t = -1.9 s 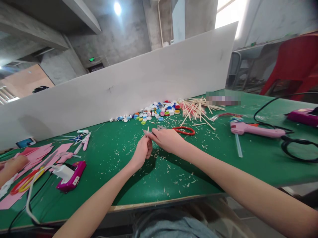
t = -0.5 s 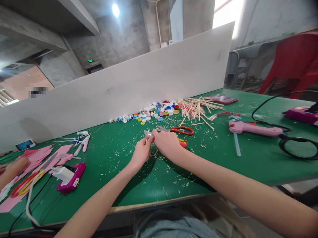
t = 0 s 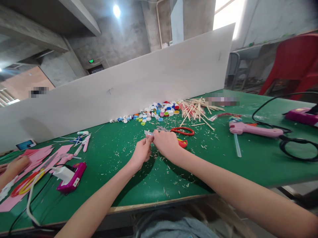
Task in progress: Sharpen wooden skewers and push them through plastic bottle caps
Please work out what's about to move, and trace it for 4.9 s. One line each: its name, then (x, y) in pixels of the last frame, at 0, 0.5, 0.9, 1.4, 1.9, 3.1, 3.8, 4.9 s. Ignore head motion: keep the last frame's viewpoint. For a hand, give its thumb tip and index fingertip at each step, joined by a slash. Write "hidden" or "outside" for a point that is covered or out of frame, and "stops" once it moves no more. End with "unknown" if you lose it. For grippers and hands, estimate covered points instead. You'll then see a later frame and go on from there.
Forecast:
wooden skewer: (148, 136) (146, 141) (147, 143) (145, 139) (145, 138) (146, 139) (147, 139) (152, 137)
red utility knife: (150, 134) (149, 135) (148, 135) (148, 134) (148, 133) (149, 134) (150, 134) (156, 128)

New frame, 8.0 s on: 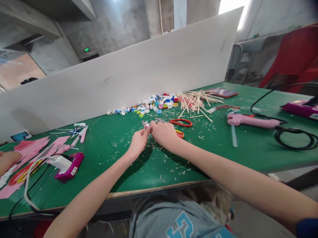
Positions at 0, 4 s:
red utility knife: (148, 125) (153, 120)
right hand: (148, 126)/(154, 127) (154, 121)/(158, 122)

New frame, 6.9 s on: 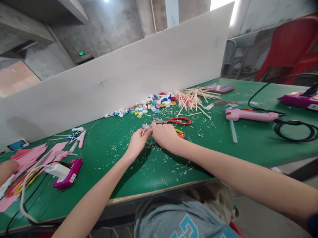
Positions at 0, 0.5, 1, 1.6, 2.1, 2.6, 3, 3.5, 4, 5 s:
right hand: (153, 129)/(155, 128) (151, 122)/(158, 124) (149, 128)/(151, 128) (153, 130)/(154, 129) (150, 122)/(157, 124) (144, 127)/(151, 129) (148, 128)/(151, 128) (150, 128)/(154, 128) (150, 129)/(153, 129) (153, 129)/(154, 129)

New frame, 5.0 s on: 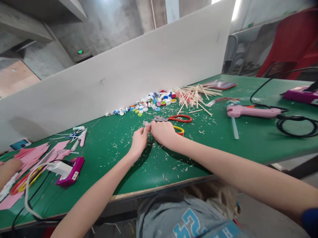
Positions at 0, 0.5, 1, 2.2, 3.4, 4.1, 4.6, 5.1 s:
red utility knife: (149, 124) (149, 124) (153, 114) (152, 122) hidden (151, 123) (145, 123) (144, 124)
right hand: (154, 127)/(155, 127) (152, 125)/(155, 126) (152, 116)/(158, 115) (152, 119)/(156, 122) unknown

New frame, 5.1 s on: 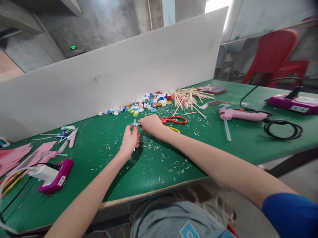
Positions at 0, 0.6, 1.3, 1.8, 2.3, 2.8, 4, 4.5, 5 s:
wooden skewer: (135, 132) (136, 134) (132, 125) (134, 126) (135, 128) (159, 132) (126, 158) hidden hidden
right hand: (140, 125)/(143, 124) (139, 123)/(143, 125) (137, 119)/(140, 121) (139, 116)/(142, 118) (139, 114)/(141, 117) (146, 113)/(150, 112) (151, 113)/(153, 113) (154, 113)/(156, 113) (152, 111)/(154, 110)

